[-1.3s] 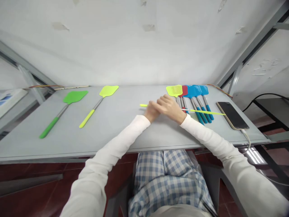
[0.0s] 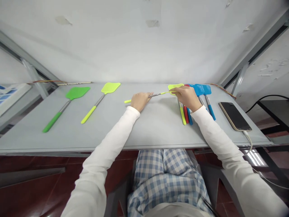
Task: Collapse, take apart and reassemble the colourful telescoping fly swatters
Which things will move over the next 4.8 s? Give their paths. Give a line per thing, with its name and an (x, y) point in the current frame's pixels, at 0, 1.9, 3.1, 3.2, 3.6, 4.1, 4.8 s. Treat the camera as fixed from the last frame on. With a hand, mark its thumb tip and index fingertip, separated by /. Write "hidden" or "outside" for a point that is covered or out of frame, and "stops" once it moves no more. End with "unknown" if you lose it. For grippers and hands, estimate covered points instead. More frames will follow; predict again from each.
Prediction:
neon yellow telescoping fly swatter: (157, 95) (172, 99) stops
neon yellow telescoping fly swatter: (100, 101) (118, 96) (162, 94) (167, 98) (171, 91) (175, 86) (150, 89)
left hand: (152, 96)/(149, 99) (128, 96)/(126, 92) (155, 97)/(152, 97) (159, 100)/(156, 99) (153, 96)/(149, 97) (143, 93)/(138, 94) (121, 93)/(115, 98)
right hand: (173, 92)/(169, 92) (170, 96)/(168, 96) (171, 94)/(169, 93) (165, 99)/(165, 98) (180, 89)/(180, 92) (196, 82)/(193, 87) (193, 88)/(190, 86)

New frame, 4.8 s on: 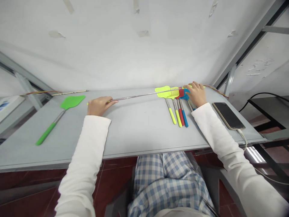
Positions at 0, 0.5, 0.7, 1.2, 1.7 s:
neon yellow telescoping fly swatter: (144, 95) (154, 100) (155, 101) (157, 103) (160, 104)
left hand: (116, 100)/(111, 104) (138, 104)/(129, 108) (144, 107)/(136, 109) (154, 107)/(150, 106) (161, 106)/(158, 105)
right hand: (187, 91)/(184, 89) (181, 96)/(178, 97) (175, 99)/(172, 101) (165, 103)/(163, 103) (165, 102)/(162, 104)

